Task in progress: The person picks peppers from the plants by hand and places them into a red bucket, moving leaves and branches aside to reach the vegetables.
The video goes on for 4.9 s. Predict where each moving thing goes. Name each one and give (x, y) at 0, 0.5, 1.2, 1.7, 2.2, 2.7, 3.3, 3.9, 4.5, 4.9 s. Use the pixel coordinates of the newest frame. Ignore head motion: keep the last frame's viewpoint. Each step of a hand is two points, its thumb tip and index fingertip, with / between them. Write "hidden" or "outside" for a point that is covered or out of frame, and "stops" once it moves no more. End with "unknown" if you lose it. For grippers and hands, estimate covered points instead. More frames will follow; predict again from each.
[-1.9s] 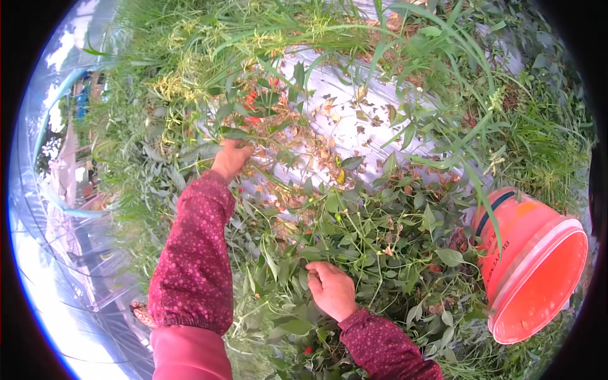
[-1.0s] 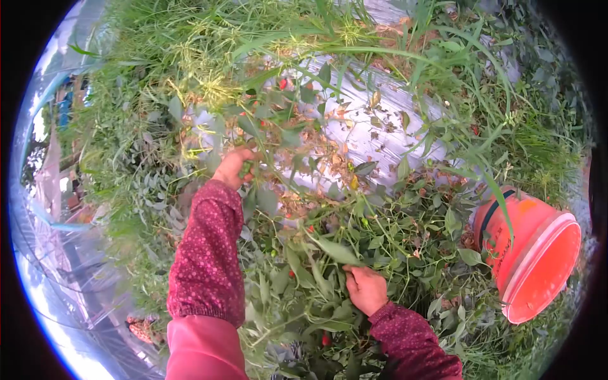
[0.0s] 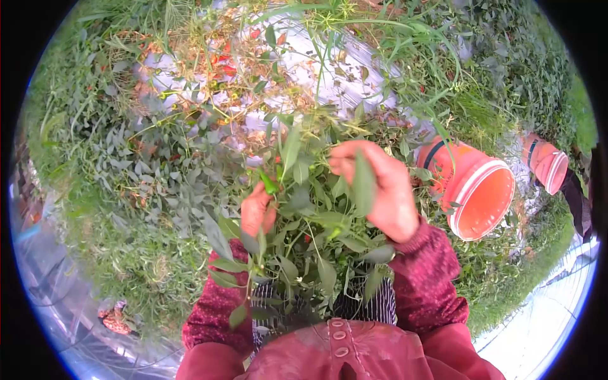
leafy pepper branch: (285, 204) (314, 232) (312, 239) (314, 234) (318, 236) (314, 240) (310, 257) (310, 258) hidden hidden
bundle of leafy pepper stems: (337, 190) (354, 170) (354, 173) (359, 179) stops
handful of green peppers: (269, 183) (304, 207) (307, 213) (308, 209) (305, 210) (305, 211) (309, 214) (271, 207) (282, 188) (291, 193)
left hand: (276, 194)/(274, 178) (296, 223)/(299, 211) (298, 222)/(300, 208) (299, 218)/(300, 204) (298, 221)/(301, 205) (298, 223)/(299, 202) (308, 217)/(302, 200) (309, 223)/(309, 209) (257, 219)/(259, 201) (303, 193)/(296, 171)
right hand: (348, 162)/(339, 152) (344, 181)/(340, 179) (319, 190)/(319, 186) (324, 203)/(320, 194) (351, 167)/(316, 144) (308, 199)/(312, 196) (302, 224)/(303, 204) (266, 212)/(263, 206) (277, 174)/(275, 171) (303, 160)/(286, 162)

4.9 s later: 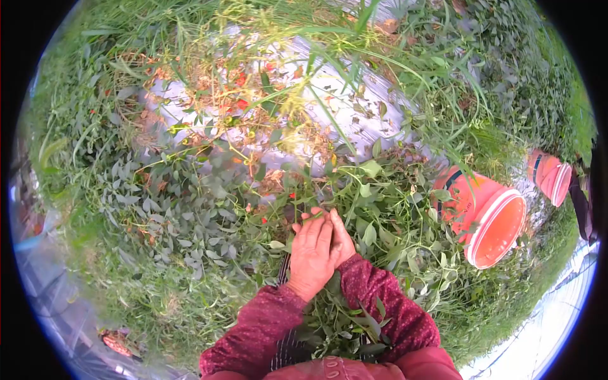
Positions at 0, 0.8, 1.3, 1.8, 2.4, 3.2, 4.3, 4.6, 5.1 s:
bundle of leafy pepper stems: (380, 218) (380, 218) (380, 218) (380, 218) (380, 218) (378, 250) (394, 263) (386, 240) (308, 281)
handful of green peppers: (321, 244) (337, 251) (344, 242) (347, 239) (478, 268) hidden hidden hidden hidden
left hand: (336, 246)/(329, 224) (316, 129)/(317, 132) (307, 169)/(307, 160) (332, 227)/(336, 220) (362, 251)/(361, 232) (360, 261)/(349, 246) (374, 262)/(365, 245) (403, 227)/(381, 210) (265, 256)/(270, 248)
right hand: (334, 211)/(315, 212) (338, 234)/(333, 236) (348, 224)/(338, 222) (345, 217)/(338, 219) (481, 262)/(481, 250) (475, 269)/(469, 268) (516, 243)/(518, 219) (412, 150)/(406, 124) (334, 149)/(339, 136)

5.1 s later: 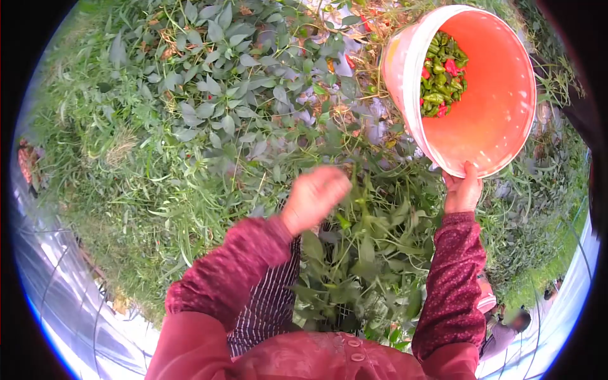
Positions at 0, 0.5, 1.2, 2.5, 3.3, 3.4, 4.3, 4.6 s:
bundle of leafy pepper stems: (375, 242) (352, 235) (387, 234) (402, 209) (408, 209) (408, 206) (379, 185) (379, 185)
thin leafy pepper branch: hidden (325, 168) (248, 195) (278, 229) hidden hidden (260, 195) (260, 195)
left hand: (344, 185)/(344, 179) (318, 215)/(315, 187) (247, 217)/(253, 206) (268, 282)/(273, 266) (375, 235)/(385, 225) (379, 241)/(389, 231) (251, 178)/(248, 172) (251, 184)/(245, 176)
right hand: (466, 161)/(468, 156) (337, 240)/(334, 211) (398, 243)/(389, 223) (390, 229)/(376, 215) (402, 212)/(386, 200) (401, 213)/(385, 202) (255, 215)/(252, 205) (248, 209)/(246, 199)

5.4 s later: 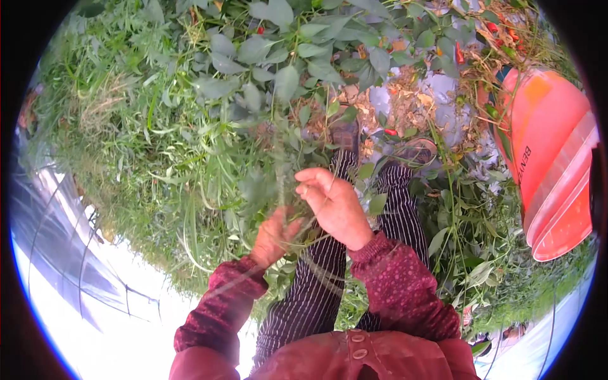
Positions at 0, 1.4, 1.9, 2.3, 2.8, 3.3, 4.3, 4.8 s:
thin leafy pepper branch: (275, 195) (276, 182) (293, 188) (288, 191) (294, 184) (286, 190) (280, 194) (273, 214)
handful of green peppers: hidden (304, 259) (272, 183) hidden hidden hidden hidden hidden
branch with small green peppers: hidden hidden hidden hidden hidden hidden (249, 79) (267, 85)
left hand: (300, 222)/(291, 209) (306, 254)/(306, 246) (283, 191)/(281, 179) (289, 216)/(278, 188) (289, 213)/(283, 185) (286, 211)/(287, 193) (255, 186)/(254, 177) (301, 126)/(306, 117)
right hand: (306, 190)/(302, 178) (282, 201)/(285, 192) (303, 220)/(298, 197) (285, 206)/(289, 185) (293, 198)/(291, 173) (290, 203)/(286, 181) (274, 222)/(264, 187) (271, 227)/(265, 209)

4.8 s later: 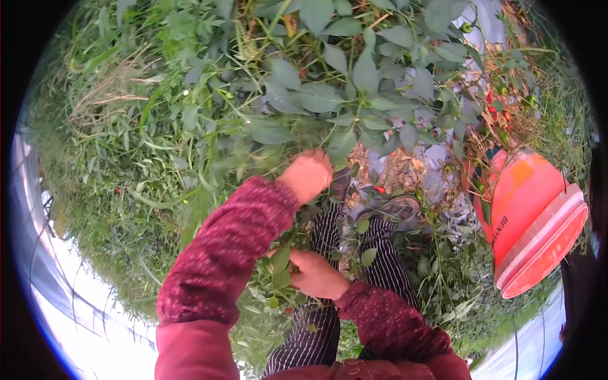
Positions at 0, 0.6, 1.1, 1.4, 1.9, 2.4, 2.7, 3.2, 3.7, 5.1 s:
thin leafy pepper branch: (281, 266) (294, 260) hidden hidden hidden hidden hidden hidden hidden hidden
branch with small green peppers: (290, 128) (262, 145) (302, 238) (316, 247) (290, 261) (268, 289) (267, 300) (270, 301) (269, 287) (247, 250)
left hand: (315, 179)/(319, 169) (278, 225)/(271, 215) (285, 275)/(294, 263) (302, 271)/(314, 259) (318, 273)/(327, 267) (269, 351)/(264, 348) (226, 321)/(243, 326) (249, 287)/(256, 279) (252, 294)/(258, 279) (236, 274)/(239, 264)
right hand: (279, 279)/(273, 259) (292, 268)/(290, 248) (350, 214)/(344, 204) (387, 203)/(388, 188) (288, 289)/(289, 255) (293, 301)/(278, 290) (291, 304)/(275, 292) (291, 304)/(283, 296) (283, 303)/(272, 285) (295, 274)/(284, 244)

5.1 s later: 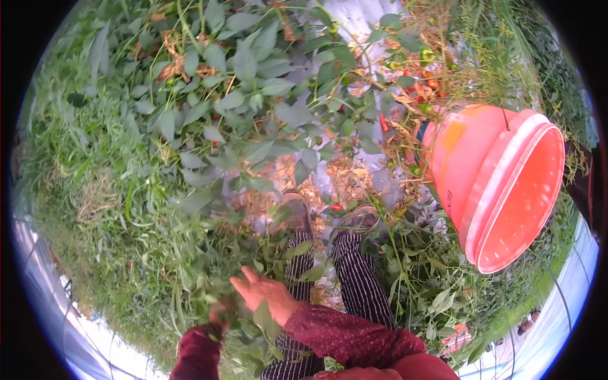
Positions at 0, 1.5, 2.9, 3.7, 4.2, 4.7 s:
branch with red peppers: hidden (327, 103) (206, 143) (200, 176) (191, 194) (178, 205)
left hand: (233, 312)/(234, 303) (309, 137)/(315, 89) (203, 161)/(226, 120) (211, 173)/(225, 151) (217, 164)/(229, 156) (211, 178)/(219, 174)
right hand: (254, 299)/(238, 276) (321, 217)/(309, 215) (234, 182)/(246, 175) (250, 204)/(254, 188) (236, 233)/(235, 220) (242, 160)/(247, 136)

